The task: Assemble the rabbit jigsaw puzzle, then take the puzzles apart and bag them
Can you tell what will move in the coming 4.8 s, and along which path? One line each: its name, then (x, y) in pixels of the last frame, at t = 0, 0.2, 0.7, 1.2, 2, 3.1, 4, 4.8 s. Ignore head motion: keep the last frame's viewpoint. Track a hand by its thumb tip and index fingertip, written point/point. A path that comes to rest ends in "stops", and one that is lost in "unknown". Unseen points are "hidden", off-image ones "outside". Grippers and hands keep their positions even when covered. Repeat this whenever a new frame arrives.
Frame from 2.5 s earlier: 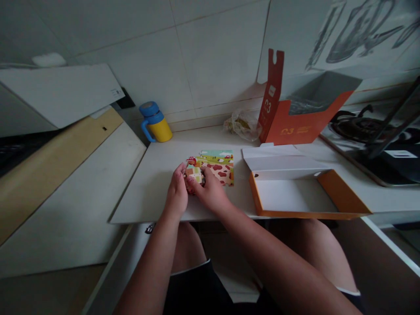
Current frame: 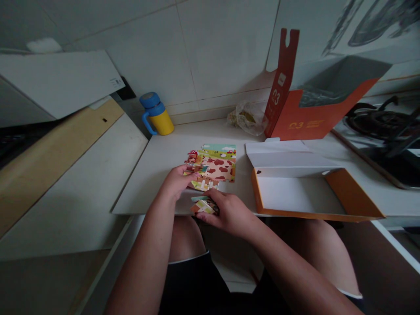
stack of jigsaw pieces: (205, 206) (205, 205) (211, 196) (219, 182) (216, 186) (223, 182) (212, 171) (218, 177)
jigsaw section with fence picture: (199, 178) (199, 175) (192, 174) (201, 171) (194, 185) (198, 179) hidden hidden
left hand: (204, 174)/(197, 169) (201, 172)/(194, 172) (190, 173)/(184, 173) (204, 172)/(202, 172) (204, 184)/(203, 184) (200, 177)/(200, 172) (202, 160)/(212, 163) (213, 165)/(219, 163)
right hand: (200, 216)/(203, 202) (200, 215)/(204, 200) (205, 200)/(208, 190) (214, 182)/(217, 173) (211, 188)/(211, 179) (218, 177)/(217, 172) (208, 177)/(209, 165) (214, 180)/(212, 168)

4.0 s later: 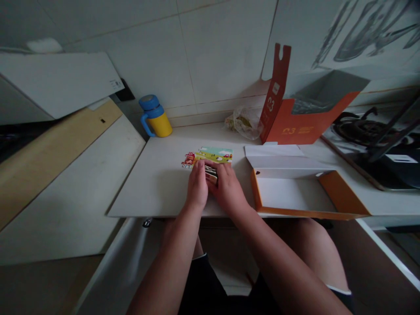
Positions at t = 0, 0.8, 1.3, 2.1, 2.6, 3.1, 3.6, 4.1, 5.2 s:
stack of jigsaw pieces: (211, 173) (217, 179) (215, 177) (214, 178) (214, 178) (214, 178) (212, 178) (213, 178) (220, 173)
jigsaw piece with red barn: (190, 156) (190, 156) (190, 156) (194, 151) (190, 144) (199, 147) (199, 147) (208, 147) (218, 162)
left hand: (202, 162)/(211, 165) (213, 167)/(218, 165) (183, 160)/(184, 161) (195, 153)/(192, 152) (190, 146)/(193, 149) (196, 150)/(199, 153) (196, 150)/(199, 153) (207, 149)/(207, 151) (218, 167)/(218, 163)
right hand: (208, 179)/(209, 167) (213, 181)/(212, 170) (210, 183)/(213, 169) (209, 183)/(212, 173) (210, 183)/(212, 174) (209, 183)/(211, 173) (208, 183)/(211, 173) (209, 183)/(211, 173) (210, 182)/(219, 168)

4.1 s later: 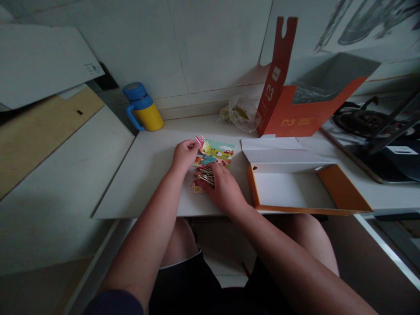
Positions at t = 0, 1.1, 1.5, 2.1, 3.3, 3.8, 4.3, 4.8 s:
stack of jigsaw pieces: (206, 175) (214, 169) (208, 176) stops
jigsaw piece with red barn: (199, 142) (210, 159) hidden hidden hidden hidden hidden hidden
left hand: (200, 143)/(200, 145) (211, 163)/(211, 159) (208, 164)/(207, 156) (203, 161)/(204, 164) (206, 169)/(213, 162) (208, 159)/(210, 161) (198, 161)/(197, 155) (194, 166)/(191, 158)
right hand: (202, 180)/(204, 170) (203, 180)/(213, 164) (199, 185)/(208, 172) (200, 185)/(215, 157) (200, 184)/(208, 172) (200, 183)/(210, 168) stops

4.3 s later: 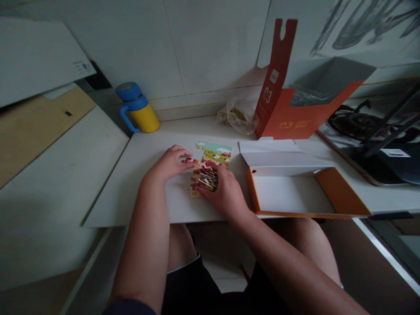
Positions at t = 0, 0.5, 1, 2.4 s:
left hand: (196, 164)/(194, 158) (192, 170)/(188, 162) (193, 169)/(192, 161) (203, 153)/(206, 151)

